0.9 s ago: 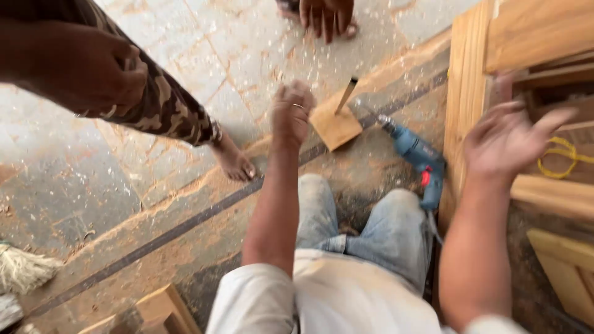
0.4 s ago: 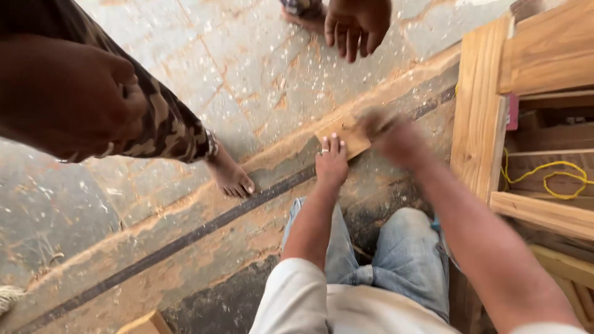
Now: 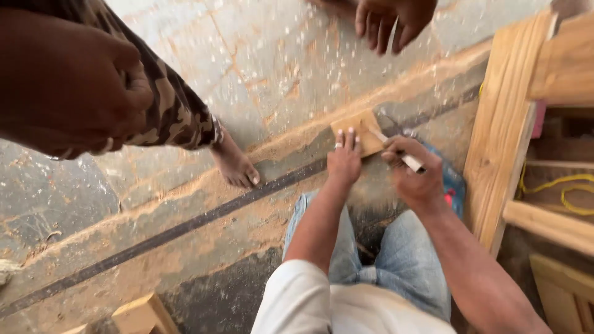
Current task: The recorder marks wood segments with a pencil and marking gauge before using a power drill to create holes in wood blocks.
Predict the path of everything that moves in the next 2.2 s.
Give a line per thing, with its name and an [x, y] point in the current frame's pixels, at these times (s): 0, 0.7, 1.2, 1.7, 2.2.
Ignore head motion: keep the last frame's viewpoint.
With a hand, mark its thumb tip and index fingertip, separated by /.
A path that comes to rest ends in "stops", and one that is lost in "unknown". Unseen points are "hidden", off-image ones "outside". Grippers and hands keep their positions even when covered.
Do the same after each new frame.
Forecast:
square metal tube: [397, 151] [412, 103] [388, 107] [389, 121] [387, 109]
left hand: [352, 151]/[356, 134] [385, 129]/[380, 101] [378, 117]/[373, 114] [378, 123]/[376, 118] [380, 118]/[369, 118]
right hand: [402, 141]/[399, 144] [391, 108]/[396, 106] [372, 116]/[379, 108] [373, 129]/[381, 120] [376, 113]/[379, 113]

